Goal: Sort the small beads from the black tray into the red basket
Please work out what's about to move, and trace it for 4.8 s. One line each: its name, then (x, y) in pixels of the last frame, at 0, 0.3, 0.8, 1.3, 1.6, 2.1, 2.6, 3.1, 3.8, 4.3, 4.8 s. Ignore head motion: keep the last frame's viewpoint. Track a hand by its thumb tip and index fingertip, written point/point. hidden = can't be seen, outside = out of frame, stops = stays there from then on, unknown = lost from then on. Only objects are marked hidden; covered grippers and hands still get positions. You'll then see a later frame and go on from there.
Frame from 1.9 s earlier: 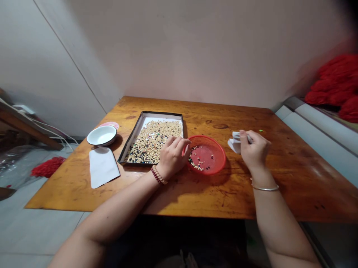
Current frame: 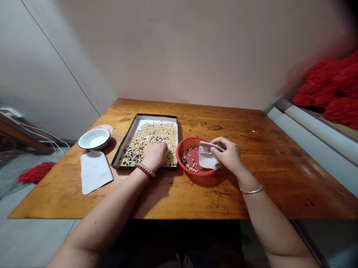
white cloth: (208, 155) (210, 153) (210, 156) (209, 157) (210, 158) (209, 159) (211, 159) (203, 165) (203, 169) (204, 170) (200, 173)
left hand: (169, 149)/(165, 151) (171, 150)/(168, 152) (171, 150)/(166, 152) (171, 149)/(167, 153) (176, 147)/(168, 152) (174, 149)/(168, 149) (169, 148)/(167, 149) (197, 160)/(197, 159) (199, 164)/(199, 163) (196, 163)/(194, 165) (193, 162)/(190, 162)
right hand: (212, 147)/(211, 145) (214, 142)/(216, 148) (215, 142)/(216, 139) (211, 146)/(210, 142) (210, 146)/(212, 141) (215, 143)/(207, 143) (219, 140)/(209, 138) (205, 155)/(204, 156) (202, 161)/(198, 161) (205, 157)/(203, 165) (195, 163)/(192, 163)

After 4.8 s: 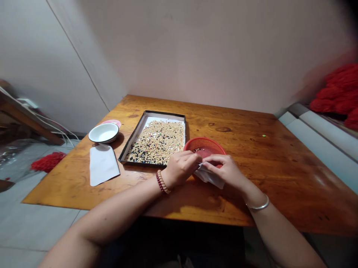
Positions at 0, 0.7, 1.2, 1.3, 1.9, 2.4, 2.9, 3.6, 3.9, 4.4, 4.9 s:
white cloth: (208, 174) (207, 174) (206, 172) (206, 172) (211, 175) (211, 174) (218, 169) (230, 161) (220, 156) (214, 156) (213, 158)
left hand: (201, 163)/(198, 163) (205, 166)/(205, 161) (203, 163)/(202, 161) (204, 164)/(202, 161) (204, 163)/(202, 162) (203, 160)/(202, 157) (208, 172)/(201, 171) (196, 154)/(192, 155) (189, 147)/(185, 150) (179, 143)/(176, 146) (177, 149)/(175, 149)
right hand: (203, 164)/(200, 164) (205, 164)/(208, 166) (207, 163)/(200, 160) (207, 163)/(199, 161) (205, 165)/(203, 167) (206, 160)/(204, 161) (223, 148)/(216, 154) (226, 141)/(225, 153) (216, 147)/(220, 159) (210, 151)/(210, 156) (209, 153)/(212, 157)

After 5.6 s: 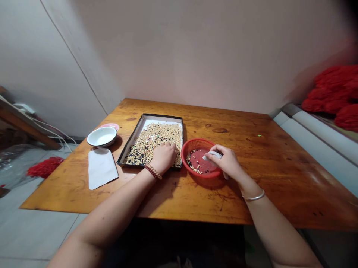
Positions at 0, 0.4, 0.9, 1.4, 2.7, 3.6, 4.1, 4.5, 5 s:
white cloth: (212, 156) (212, 156) (211, 157) (209, 161) (214, 172) (203, 166) (201, 166) (190, 179) (192, 175)
left hand: (177, 151)/(173, 150) (177, 151)/(173, 150) (177, 151)/(173, 150) (176, 151)/(174, 150) (179, 151)/(175, 153) (195, 150)/(193, 151) (171, 143)/(166, 137) (167, 147)/(166, 148) (184, 143)/(184, 144)
right hand: (206, 154)/(210, 155) (206, 154)/(211, 155) (206, 153)/(205, 157) (203, 158)/(205, 162) (209, 152)/(202, 159) (198, 156)/(194, 146) (200, 149)/(199, 154) (191, 158)/(190, 165) (192, 151)/(189, 157)

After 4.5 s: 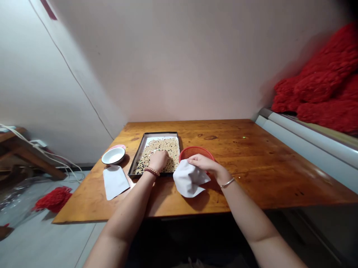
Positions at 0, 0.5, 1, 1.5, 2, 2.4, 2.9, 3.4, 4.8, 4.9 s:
white cloth: (189, 179) (190, 176) (190, 173) (191, 171) (191, 171) (191, 172) (193, 174) stops
left hand: (169, 157)/(168, 159) (180, 151)/(181, 152) (186, 155)/(186, 155) (187, 155)/(184, 153) (187, 155)/(186, 155) stops
right hand: (186, 162)/(188, 168) (188, 157)/(187, 162) (190, 153)/(187, 155) (191, 153)/(188, 154) (194, 147)/(190, 150) (188, 155)/(185, 156) (187, 156)/(185, 161) (187, 158)/(187, 159) (187, 156)/(186, 159) (187, 154)/(187, 160)

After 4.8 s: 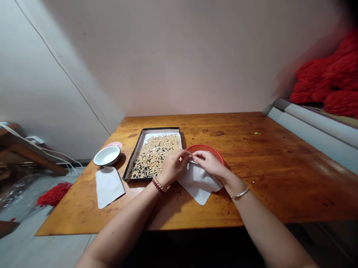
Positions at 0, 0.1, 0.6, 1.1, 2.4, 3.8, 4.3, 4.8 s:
white cloth: (199, 181) (199, 181) (198, 181) (197, 178) (200, 156) (198, 162) (198, 162) (196, 164)
left hand: (191, 157)/(192, 158) (191, 157)/(191, 158) (191, 157)/(192, 154) (190, 156)/(189, 157) (173, 159)/(173, 161) (189, 160)/(189, 159) (188, 159)/(189, 160) (188, 161)/(190, 163)
right hand: (191, 158)/(190, 160) (191, 155)/(190, 162) (190, 157)/(189, 158) (191, 158)/(188, 160) (198, 153)/(199, 158) (195, 154)/(193, 158) (195, 153)/(194, 159) (193, 154)/(196, 163)

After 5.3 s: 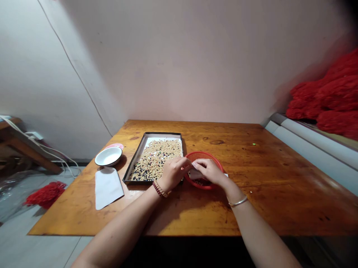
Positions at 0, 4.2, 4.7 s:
white cloth: (196, 173) (206, 176) (207, 177)
left hand: (192, 165)/(189, 166) outside unknown
right hand: (193, 164)/(190, 169) (200, 164)/(200, 166) (200, 165)/(201, 167)

